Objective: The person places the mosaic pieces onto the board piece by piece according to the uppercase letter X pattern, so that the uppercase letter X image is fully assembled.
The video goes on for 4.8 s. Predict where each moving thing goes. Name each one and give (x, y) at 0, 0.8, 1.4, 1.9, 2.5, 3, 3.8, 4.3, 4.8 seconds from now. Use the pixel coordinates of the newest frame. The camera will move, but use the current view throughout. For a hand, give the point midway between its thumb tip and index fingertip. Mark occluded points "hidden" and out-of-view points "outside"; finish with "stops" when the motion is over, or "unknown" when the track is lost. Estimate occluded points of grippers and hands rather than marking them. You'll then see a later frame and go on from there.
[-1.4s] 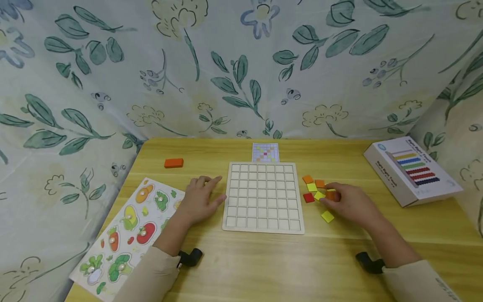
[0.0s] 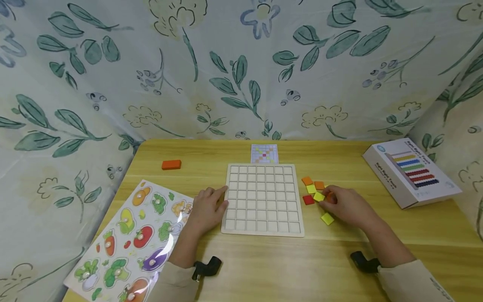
yellow square mosaic tile: (318, 197) (288, 187) (263, 183) (244, 179) stops
right hand: (326, 202) (296, 190) (269, 186) (250, 181) (248, 178) (247, 177) (266, 175) (298, 173) (314, 179)

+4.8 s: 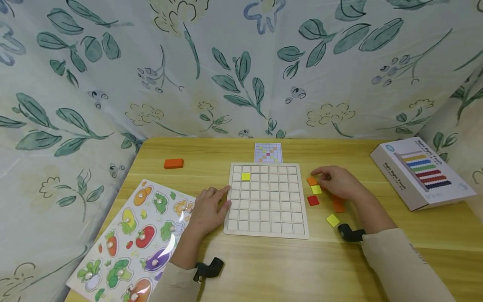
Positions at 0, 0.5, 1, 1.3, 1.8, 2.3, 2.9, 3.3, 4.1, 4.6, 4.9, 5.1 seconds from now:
orange square mosaic tile: (312, 181) (311, 179) (312, 177) (310, 177) (296, 175) (283, 178) stops
right hand: (320, 179) (318, 180) (318, 180) (317, 178) (302, 177) (290, 179) (290, 178) (295, 177) (321, 189) stops

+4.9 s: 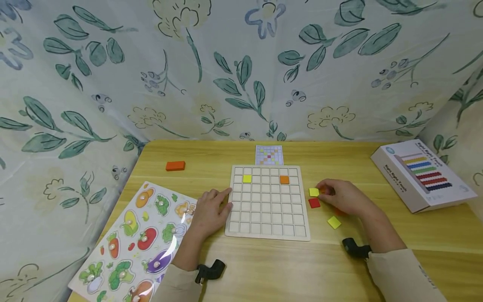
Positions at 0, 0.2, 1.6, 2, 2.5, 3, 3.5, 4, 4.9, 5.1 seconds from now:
yellow square mosaic tile: (314, 192) (314, 191) (271, 190) (259, 188) stops
right hand: (322, 194) (321, 194) (279, 193) (267, 190) (264, 189) (263, 189) (280, 188) (321, 186) (331, 191) (330, 189)

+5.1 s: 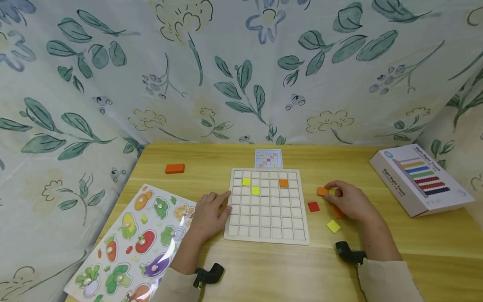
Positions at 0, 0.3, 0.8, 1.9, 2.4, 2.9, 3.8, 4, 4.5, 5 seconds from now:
orange square mosaic tile: (322, 191) (307, 191) (276, 192) stops
red square mosaic tile: (313, 206) (313, 206) (313, 206) (313, 206) (313, 206) (313, 204) (272, 201) (267, 200) stops
right hand: (330, 192) (313, 193) (283, 193) (316, 197) (320, 208) (320, 207) (279, 204) (274, 204) stops

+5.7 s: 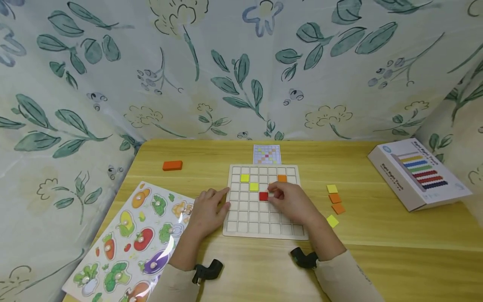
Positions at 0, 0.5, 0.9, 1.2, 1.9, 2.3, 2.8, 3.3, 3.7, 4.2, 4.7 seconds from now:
orange square mosaic tile: (334, 198) (334, 198) (334, 198) (334, 198) (333, 197) (334, 198) (333, 194) (326, 191) (317, 187) (300, 189) (281, 196)
right hand: (272, 197) (296, 186) (324, 184) (340, 190) (339, 200) (339, 200) (340, 197) (333, 195) (323, 191) (306, 193) (287, 200)

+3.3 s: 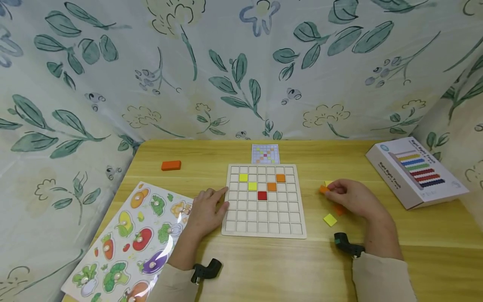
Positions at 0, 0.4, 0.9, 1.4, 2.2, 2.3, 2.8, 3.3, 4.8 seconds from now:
orange square mosaic tile: (324, 190) (315, 186) (298, 188) (280, 195) (257, 206) (256, 206) (253, 205) stops
right hand: (331, 194) (322, 190) (305, 192) (286, 199) (263, 210) (262, 209) (259, 207) (260, 206) (337, 186)

